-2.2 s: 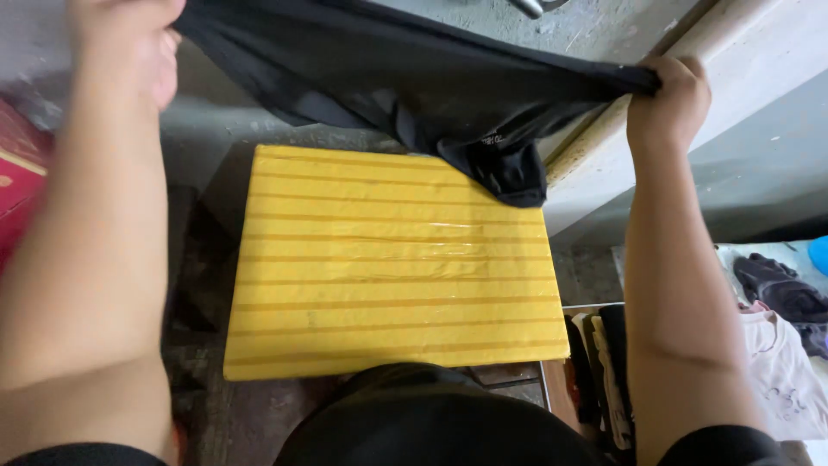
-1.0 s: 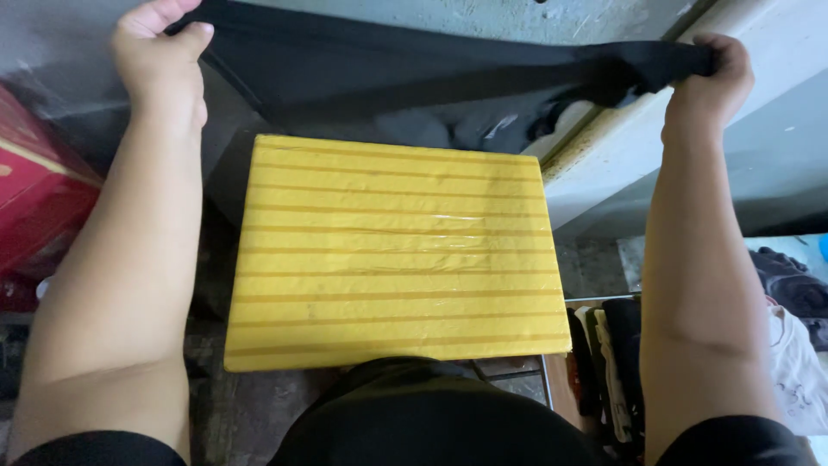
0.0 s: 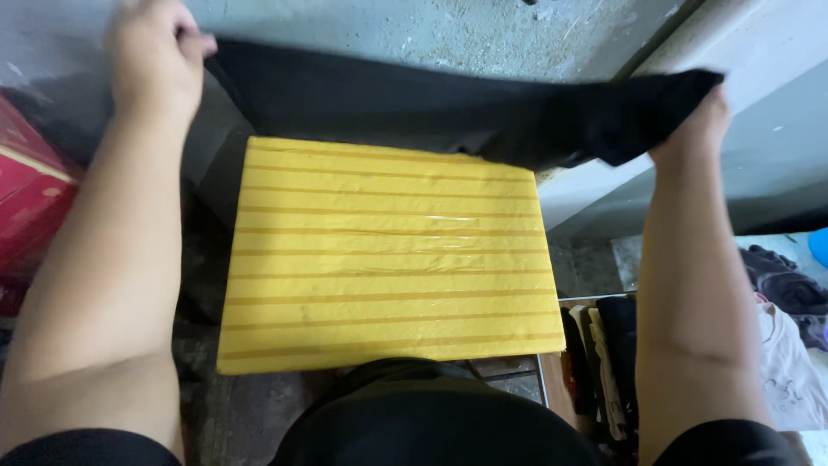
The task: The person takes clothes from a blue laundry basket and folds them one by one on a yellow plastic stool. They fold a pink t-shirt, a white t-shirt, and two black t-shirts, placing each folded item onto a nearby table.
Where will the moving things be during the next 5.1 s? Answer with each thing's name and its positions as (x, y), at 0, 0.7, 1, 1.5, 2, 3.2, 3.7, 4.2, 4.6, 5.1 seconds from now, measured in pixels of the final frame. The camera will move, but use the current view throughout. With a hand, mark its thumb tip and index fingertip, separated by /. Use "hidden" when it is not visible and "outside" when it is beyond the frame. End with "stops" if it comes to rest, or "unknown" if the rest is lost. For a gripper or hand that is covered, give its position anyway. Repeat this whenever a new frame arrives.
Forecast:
black t-shirt with white lettering: (427, 114) (386, 195) (386, 195) (386, 188) (404, 102) (426, 79) (390, 196) (375, 251) (377, 230) (374, 224)
left hand: (200, 40)/(188, 40) (246, 271)/(239, 267) (243, 265)/(233, 260) (219, 224)/(207, 225) (176, 8)/(159, 23) (224, 11)/(209, 4) (230, 225)/(255, 223) (182, 376)/(216, 357) (221, 294)/(202, 279) (231, 236)/(178, 224)
right hand: (715, 70)/(681, 65) (551, 253)/(557, 243) (496, 257)/(518, 249) (543, 232)/(543, 231) (675, 99)/(680, 81) (701, 88)/(686, 67) (581, 277)/(566, 259) (573, 421)/(560, 395) (618, 284)/(585, 265) (532, 239)/(556, 229)

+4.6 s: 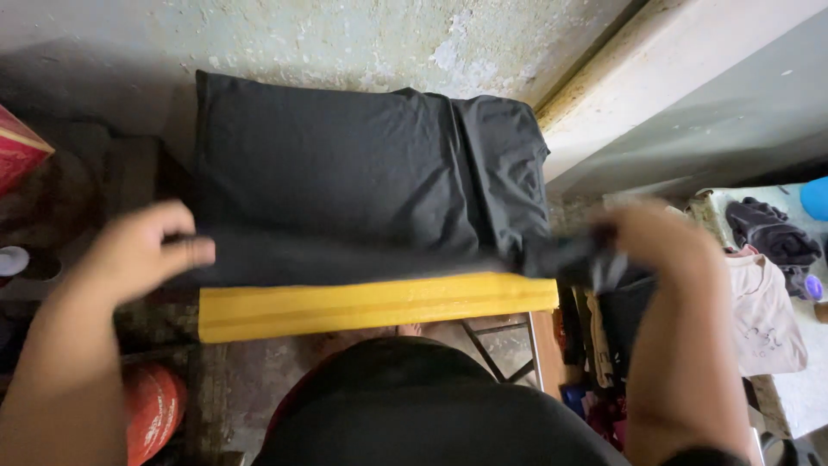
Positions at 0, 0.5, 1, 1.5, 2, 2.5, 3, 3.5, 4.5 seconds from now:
black t-shirt with white lettering: (375, 188) (370, 184) (371, 204) (376, 219) (374, 214) (381, 207) (359, 241) (368, 226) (360, 257)
left hand: (213, 257)/(193, 241) (220, 197)/(163, 184) (185, 247)/(156, 264) (379, 192)/(358, 163) (453, 203)/(452, 168) (409, 236)/(408, 218) (257, 193)/(246, 180) (236, 156)/(232, 139) (440, 281)/(445, 214)
right hand: (620, 243)/(587, 225) (532, 200)/(556, 191) (562, 232)/(571, 245) (528, 187)/(546, 176) (542, 210)/(547, 182) (521, 180)/(521, 177) (441, 117)/(451, 132) (485, 81)/(488, 42) (538, 299)/(529, 285)

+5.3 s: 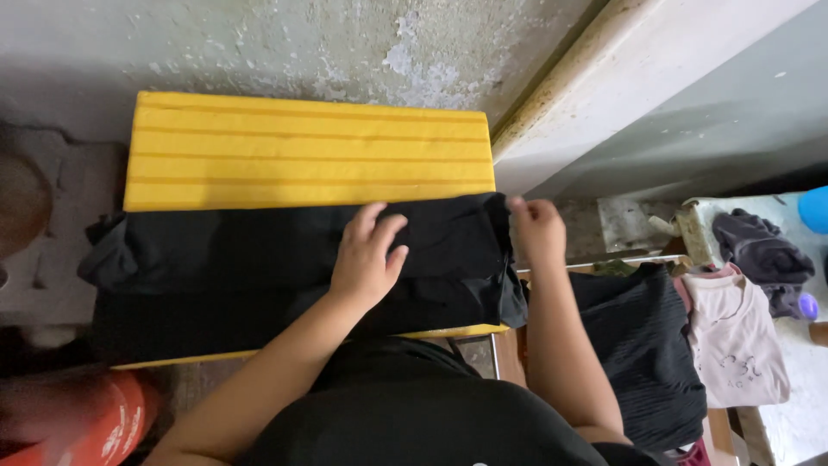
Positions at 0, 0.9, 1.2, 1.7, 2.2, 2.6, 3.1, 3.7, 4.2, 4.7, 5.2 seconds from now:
black t-shirt with white lettering: (317, 272) (302, 286) (302, 286) (295, 274) (302, 281) (264, 292) (258, 285) (334, 278) (340, 274) (348, 271) (426, 252)
left hand: (399, 247)/(391, 214) (399, 272)/(394, 236) (215, 240)/(187, 215) (136, 213)/(127, 222) (108, 249)/(143, 256) (118, 283)/(107, 249) (84, 281)/(66, 234) (302, 282)/(305, 228) (263, 271)/(247, 235) (255, 285)/(238, 229) (360, 277)/(334, 213)
right hand: (510, 203)/(516, 212) (516, 194)/(526, 179) (393, 253)/(407, 218) (392, 253)/(411, 220) (392, 257)/(411, 224) (386, 257)/(406, 223) (369, 255)/(388, 221) (378, 258)/(395, 222) (359, 267)/(369, 235) (240, 266)/(258, 241) (463, 247)/(467, 214)

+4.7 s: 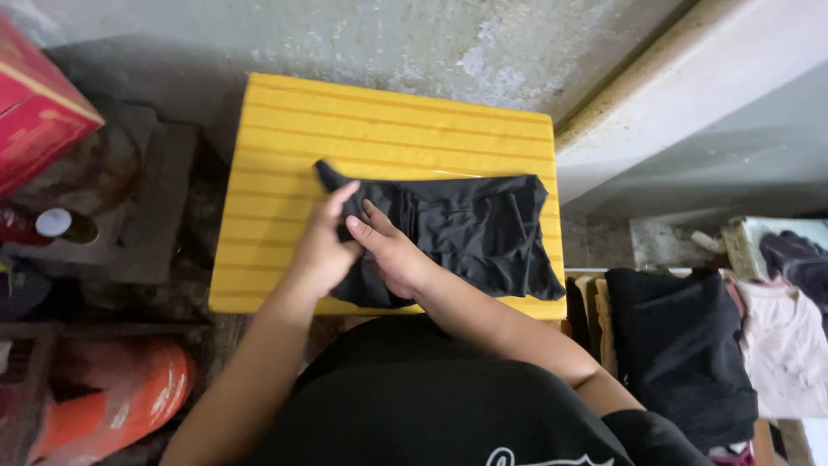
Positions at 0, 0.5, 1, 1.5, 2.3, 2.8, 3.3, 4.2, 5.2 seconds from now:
black t-shirt with white lettering: (440, 239) (505, 234) (499, 230) (471, 105) (401, 216) (422, 263) (669, 373) (758, 349) hidden
left hand: (356, 242)/(352, 189) (451, 246)/(434, 185) (479, 237)/(480, 211) (459, 143)/(480, 115) (368, 239)/(352, 197) (401, 287)/(411, 260) (593, 409)/(625, 352) (738, 388)/(710, 352) (402, 393)/(402, 383)
right hand: (355, 220)/(360, 204) (548, 229)/(551, 201) (502, 252)/(527, 224) (479, 241)/(493, 209) (452, 226)/(472, 203) (458, 291)/(480, 249) (697, 421)/(732, 377) (754, 354)/(792, 345) (531, 340)/(531, 298)

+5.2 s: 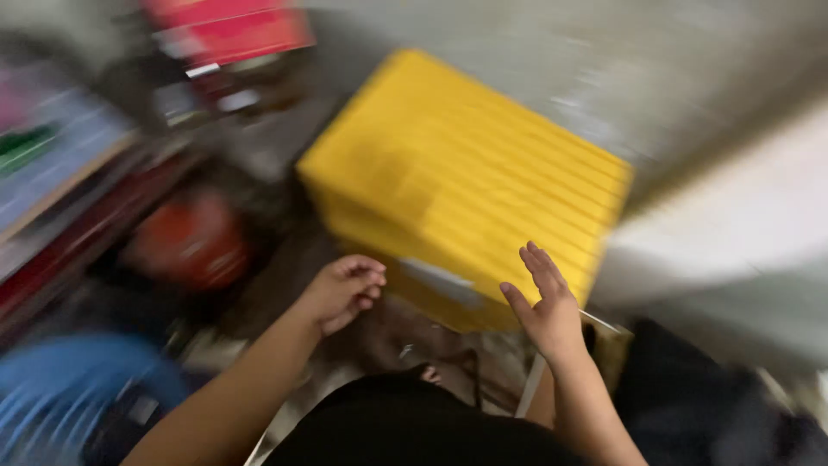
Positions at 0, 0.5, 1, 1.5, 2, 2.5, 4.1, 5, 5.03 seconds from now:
black t-shirt with colorful graphic print: hidden (189, 404) (189, 404) (171, 413) (126, 237) (140, 273) (505, 177) (445, 191) (446, 190)
left hand: (373, 278)/(379, 272) outside outside outside (73, 401)/outside (110, 299)/(73, 271) (389, 25)/(379, 38) (366, 56)/(365, 54) (366, 60)/(362, 52)
right hand: (505, 287)/(525, 250) (123, 391)/(102, 360) (86, 465)/(89, 427) (94, 443)/(107, 439) (2, 191)/outside (146, 286)/(139, 227) unknown

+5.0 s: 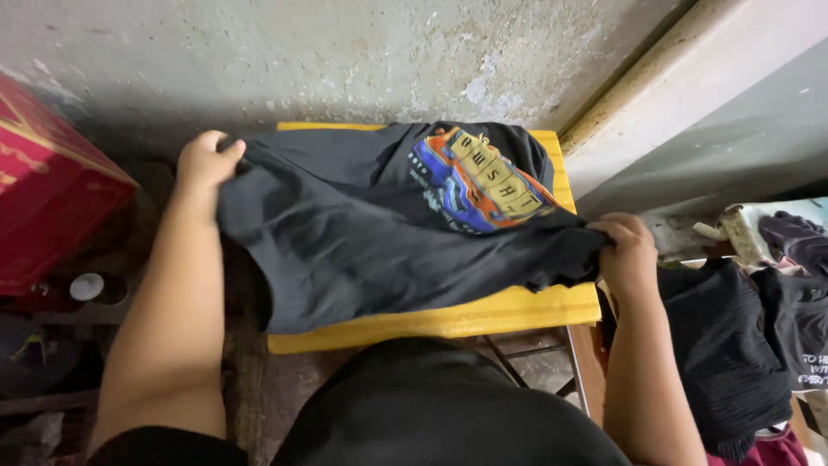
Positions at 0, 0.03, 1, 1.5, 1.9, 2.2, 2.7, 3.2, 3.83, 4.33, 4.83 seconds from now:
black t-shirt with colorful graphic print: (408, 223) (408, 221) (412, 221) (423, 233) (437, 231) (423, 226) (436, 225) (436, 222) (432, 218) (439, 215) (480, 68)
left hand: (250, 147)/(243, 144) (253, 152)/(238, 144) (297, 350)/(268, 301) (303, 349)/(287, 307) (241, 299)/(224, 283) (258, 318)/(249, 304) (255, 294)/(251, 278) (242, 293)/(246, 282) (279, 320)/(275, 285) (318, 249)/(332, 232) outside
right hand: (604, 246)/(592, 223) (607, 247)/(597, 220) (609, 249)/(629, 235) (583, 278)/(593, 245) (654, 260)/(661, 241) (613, 289)/(621, 284) (625, 266)/(640, 246) (665, 264)/(663, 256) (665, 281)/(671, 263) (551, 269)/(544, 262) (758, 21)/(767, 17)

